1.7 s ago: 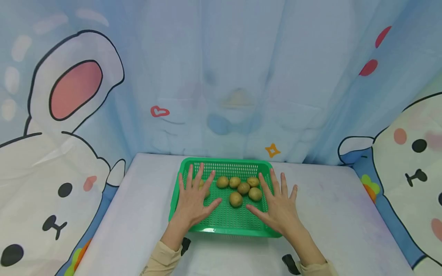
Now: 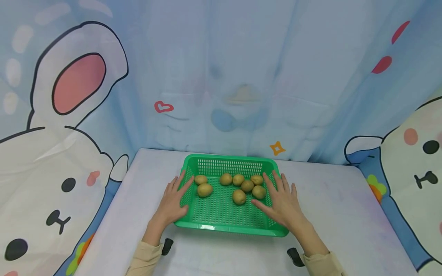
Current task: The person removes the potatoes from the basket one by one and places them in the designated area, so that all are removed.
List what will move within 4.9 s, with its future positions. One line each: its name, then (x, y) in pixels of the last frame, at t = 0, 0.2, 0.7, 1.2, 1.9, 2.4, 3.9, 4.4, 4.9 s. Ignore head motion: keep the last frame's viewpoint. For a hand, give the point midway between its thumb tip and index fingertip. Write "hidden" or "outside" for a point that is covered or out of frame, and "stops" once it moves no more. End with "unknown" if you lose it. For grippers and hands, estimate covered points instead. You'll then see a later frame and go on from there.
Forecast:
yellow potato: (257, 180) (257, 180) (257, 180) (257, 180) (255, 179) (255, 177) (263, 167) (286, 165) (296, 181)
right hand: (269, 186) (270, 184) (267, 179) (266, 175) (261, 174) (265, 174) (275, 163) (297, 161) (309, 175)

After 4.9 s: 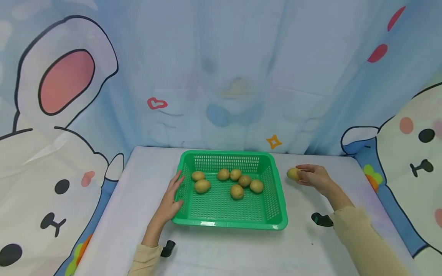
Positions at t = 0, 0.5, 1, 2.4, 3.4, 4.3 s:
yellow potato: (294, 174) (298, 182) stops
right hand: (306, 168) (310, 176) (311, 170) (261, 169) (264, 175) (263, 175)

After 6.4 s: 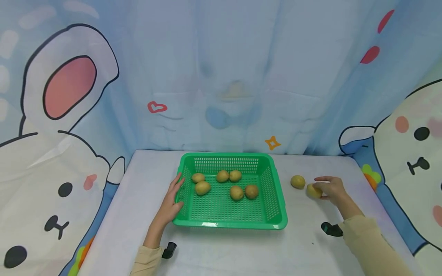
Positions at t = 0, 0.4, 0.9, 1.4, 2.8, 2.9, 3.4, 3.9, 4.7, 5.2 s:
brownish potato: (252, 192) (252, 192) (252, 192) (252, 192) (250, 194) (249, 194) (248, 194) (249, 186) (281, 174) (301, 192)
right hand: (324, 181) (324, 183) (324, 173) (301, 161) (261, 181) (261, 182) (260, 182) (261, 174) (292, 164) (312, 184)

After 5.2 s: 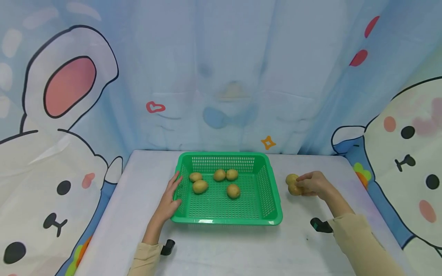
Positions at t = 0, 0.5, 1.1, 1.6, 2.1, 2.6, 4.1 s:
brownish potato: (296, 188) (300, 199) stops
round golden potato: (233, 191) (233, 191) (233, 191) (233, 191) (233, 191) (233, 191) (257, 170)
right hand: (306, 181) (311, 192) (313, 186) (289, 165) (262, 162) (247, 178) (267, 161)

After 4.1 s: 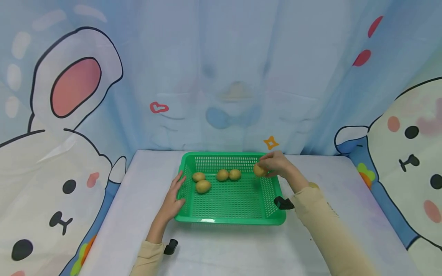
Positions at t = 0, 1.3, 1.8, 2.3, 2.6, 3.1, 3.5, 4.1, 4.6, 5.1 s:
round golden potato: (260, 169) (330, 198) (330, 201) stops
right hand: (270, 161) (339, 189) unknown

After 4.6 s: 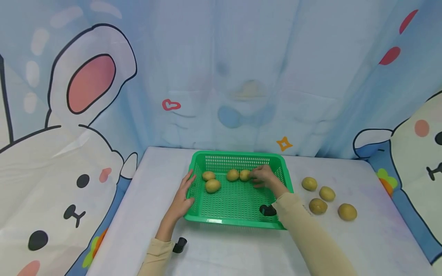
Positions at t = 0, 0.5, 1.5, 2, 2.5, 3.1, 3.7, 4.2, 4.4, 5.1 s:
pale yellow potato: (245, 176) (245, 176) (248, 176) (263, 165) (297, 170) (323, 195) (330, 212) (330, 220) (329, 221) (333, 217)
right hand: (261, 173) (258, 172) (262, 170) (276, 161) (310, 167) (338, 191) (344, 208) (343, 214) (342, 216) (335, 188)

